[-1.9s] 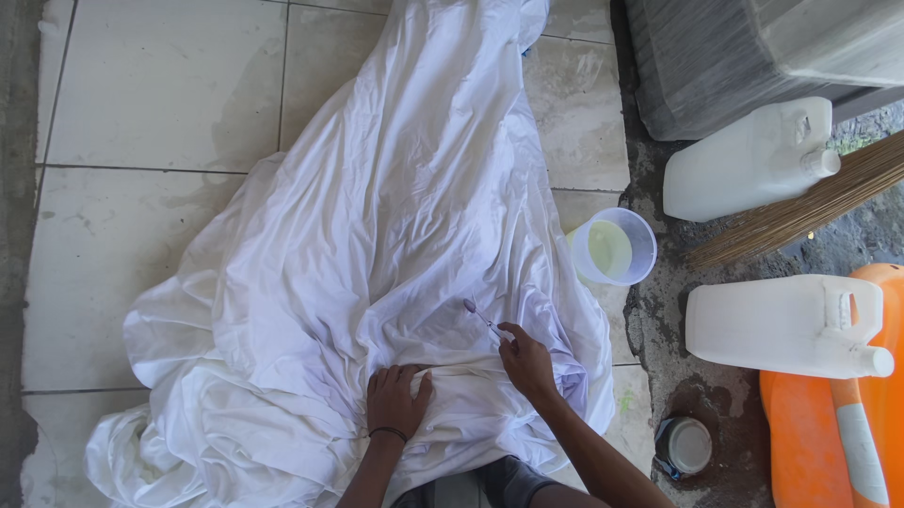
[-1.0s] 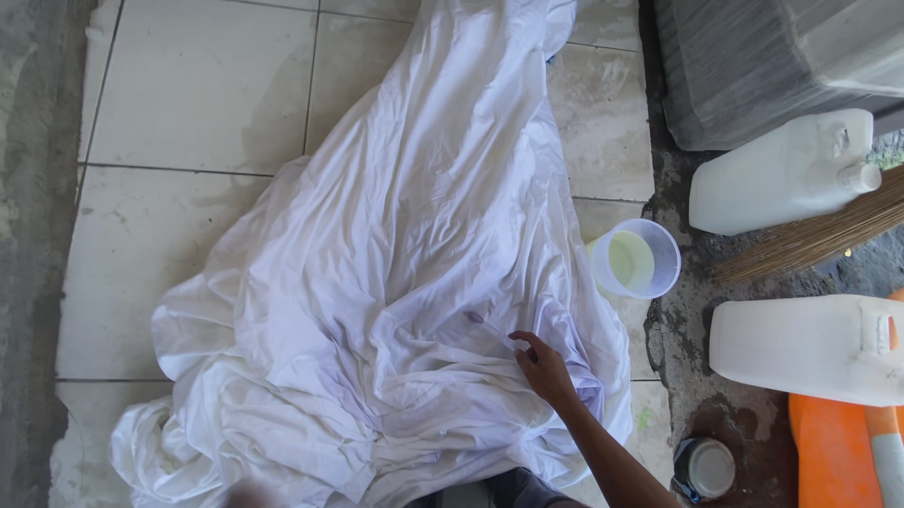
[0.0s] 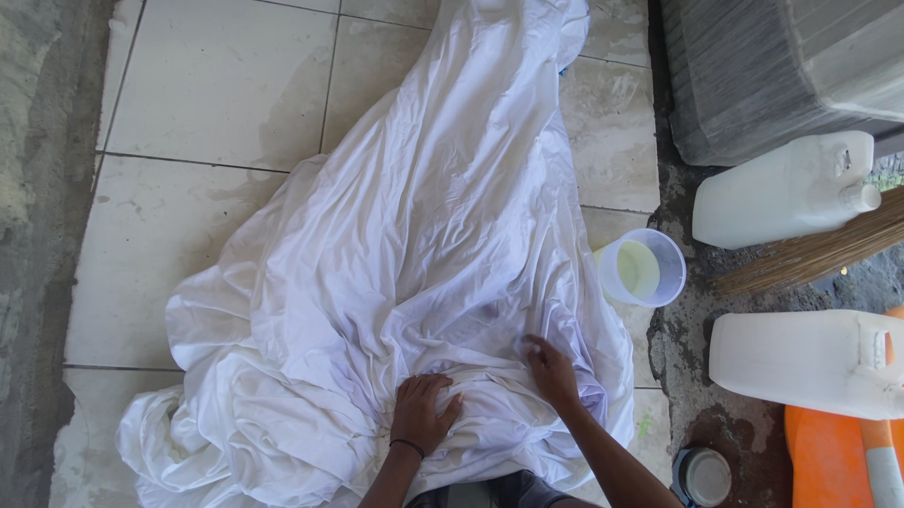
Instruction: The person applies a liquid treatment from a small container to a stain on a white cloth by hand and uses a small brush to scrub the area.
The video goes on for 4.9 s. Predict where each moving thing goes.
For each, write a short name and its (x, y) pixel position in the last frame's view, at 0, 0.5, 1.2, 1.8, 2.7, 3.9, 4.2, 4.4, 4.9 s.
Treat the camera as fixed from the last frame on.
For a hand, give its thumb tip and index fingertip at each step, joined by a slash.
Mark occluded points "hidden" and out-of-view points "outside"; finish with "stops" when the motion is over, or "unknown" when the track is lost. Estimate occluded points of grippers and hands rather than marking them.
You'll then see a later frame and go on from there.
small toothbrush: (510, 326) (526, 334) (647, 288) (572, 320) (503, 337) (496, 328) (492, 336) (490, 345) (499, 329)
right hand: (530, 350)/(526, 337) (529, 355)/(523, 344) (648, 313)/(649, 300) (581, 354)/(572, 331) (516, 365)/(512, 341) (505, 378)/(503, 341) (497, 382)/(497, 346) (495, 384)/(497, 349) (499, 375)/(501, 342)

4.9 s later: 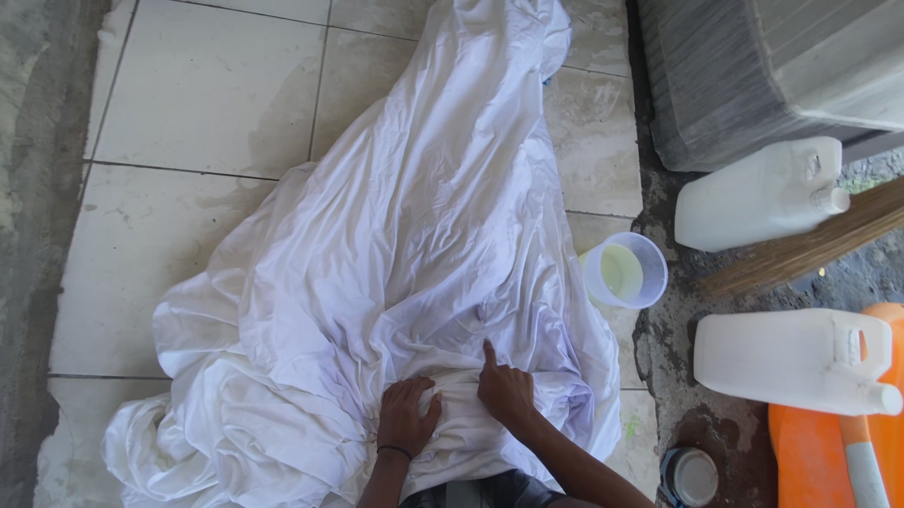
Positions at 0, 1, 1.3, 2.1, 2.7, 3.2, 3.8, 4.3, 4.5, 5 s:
small toothbrush: (483, 329) (483, 329) (479, 331) (484, 330) (485, 333) (486, 334) (482, 328) (471, 345) (473, 333) (469, 342)

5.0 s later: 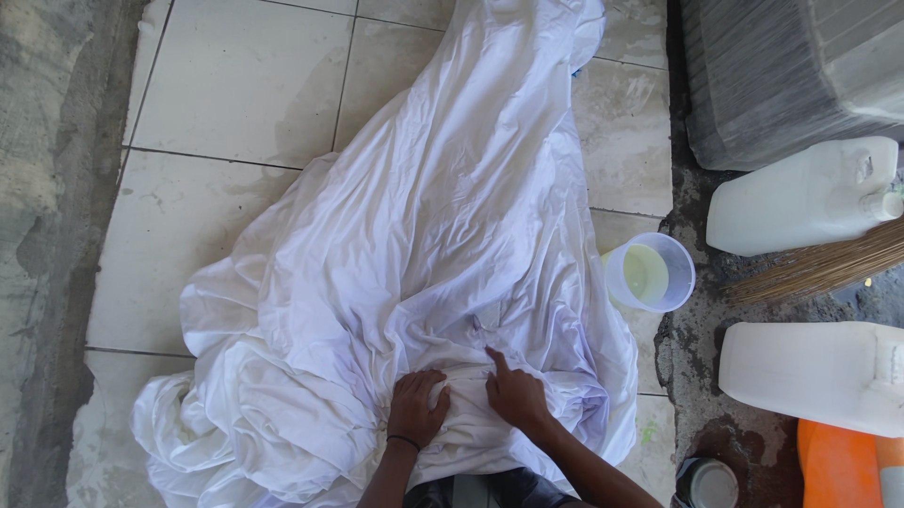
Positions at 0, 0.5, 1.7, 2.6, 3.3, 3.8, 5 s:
small toothbrush: (483, 337) (470, 348) (499, 331) (500, 326) (489, 337) (498, 322) (495, 322)
right hand: (489, 375)/(489, 349) (487, 382)/(485, 353) (508, 372)/(502, 343) (505, 365)/(506, 335) (489, 367)/(494, 337) (495, 360)/(500, 333) (492, 361)/(498, 331)

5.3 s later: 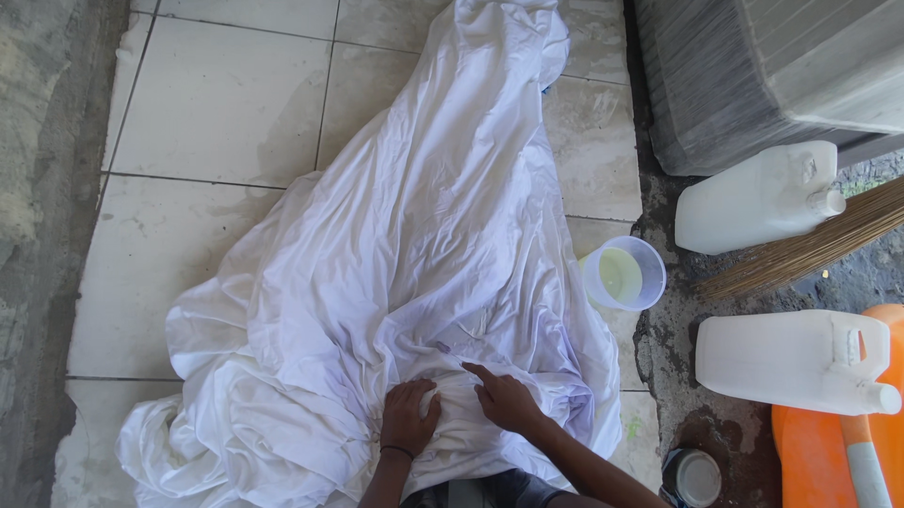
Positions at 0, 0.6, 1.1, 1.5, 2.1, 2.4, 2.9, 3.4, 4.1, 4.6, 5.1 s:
small toothbrush: (455, 357) (472, 336) (450, 362) (466, 325) (452, 333) (440, 347) (472, 323) (434, 369) (486, 337) (514, 334) (513, 303)
large white cloth: (408, 299) (429, 284) (416, 299) (412, 301) (407, 303) (413, 304) (411, 305) (407, 304) (405, 291) (399, 298) (409, 297)
left hand: (437, 398)/(436, 387) (437, 400)/(436, 386) (439, 397)/(439, 386) (437, 399)/(436, 387) (434, 398)/(433, 386) (436, 399)/(435, 387) (433, 401)/(433, 388) (433, 399)/(432, 387) (417, 373)/(417, 369) (393, 346)/(385, 340) (371, 301)/(349, 301)
right hand: (478, 388)/(465, 363) (488, 367)/(472, 348) (485, 371)/(466, 351) (482, 361)/(468, 341) (473, 360)/(460, 345) (469, 364)/(455, 348) (486, 350)/(481, 332) (462, 388)/(459, 380) (503, 366)/(502, 367) (513, 367)/(512, 366) (511, 338)/(521, 343)

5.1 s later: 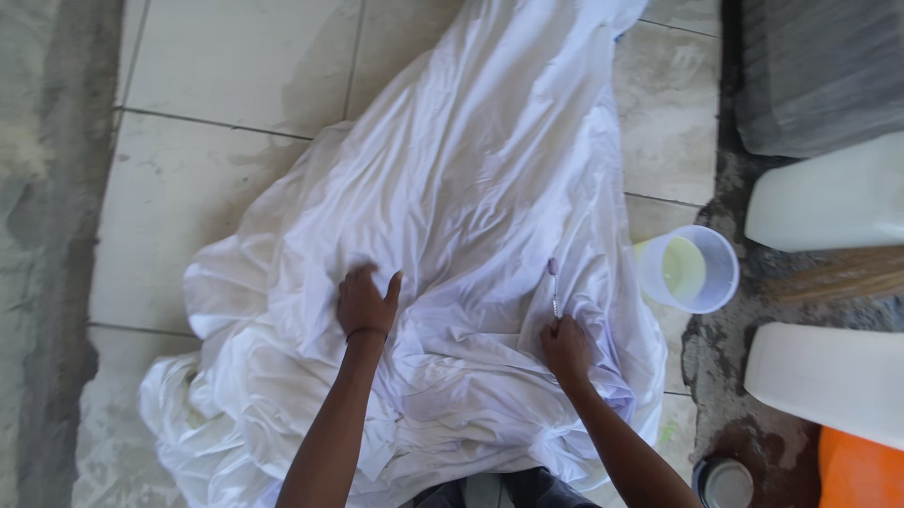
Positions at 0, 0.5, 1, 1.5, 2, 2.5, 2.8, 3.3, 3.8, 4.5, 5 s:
small toothbrush: (554, 291) (544, 287) (564, 306) (543, 325) (520, 321) (522, 321) (530, 318) (504, 321) (504, 309) (504, 315) (495, 338)
left hand: (402, 278)/(378, 274) (418, 264)/(392, 271) (351, 254)/(346, 256) (325, 244)/(322, 247) (321, 242)/(317, 245) (339, 258)/(326, 255) (481, 355)/(475, 336) (471, 385)/(469, 375) stops
right hand: (548, 328)/(558, 335) (526, 321)/(544, 326) (550, 340)/(561, 348) (541, 364)/(547, 374) (522, 347)/(532, 367) (522, 348)/(529, 365) (528, 341)/(536, 341) (515, 357)/(509, 324) (512, 347)/(507, 316) (511, 355)/(507, 319) (505, 363)/(499, 329)

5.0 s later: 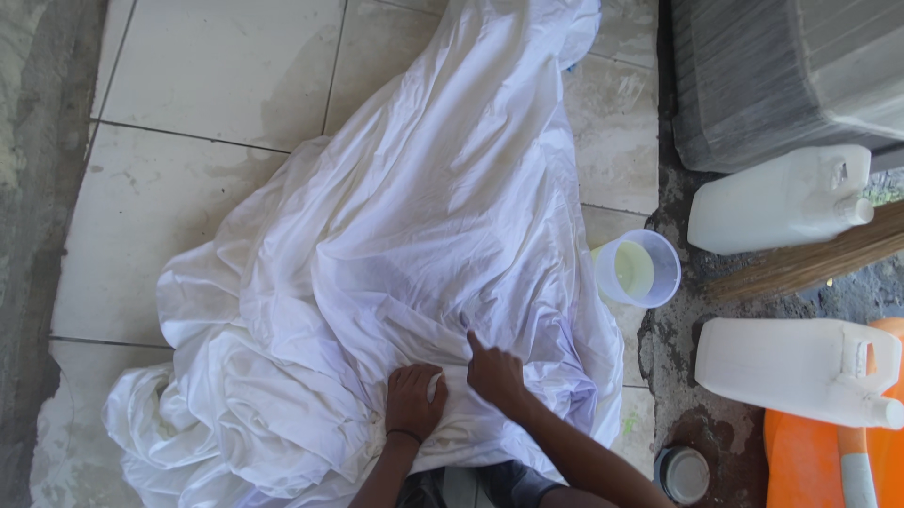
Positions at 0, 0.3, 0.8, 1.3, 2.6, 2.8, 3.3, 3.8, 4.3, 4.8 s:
small toothbrush: (468, 329) (478, 297) (467, 326) (472, 322) (635, 279) (642, 270) (486, 315) (473, 327) (481, 320) (490, 300)
large white cloth: (408, 281) (410, 276) (409, 281) (408, 278) (427, 265) (425, 266) (417, 275) stops
right hand: (477, 352)/(472, 322) (485, 330)/(480, 302) (475, 353)/(471, 321) (484, 352)/(478, 322) (641, 297)/(634, 285) (645, 299)/(642, 279) (503, 348)/(492, 321) (496, 353)/(482, 329) (498, 352)/(487, 328) (504, 338)/(493, 316)

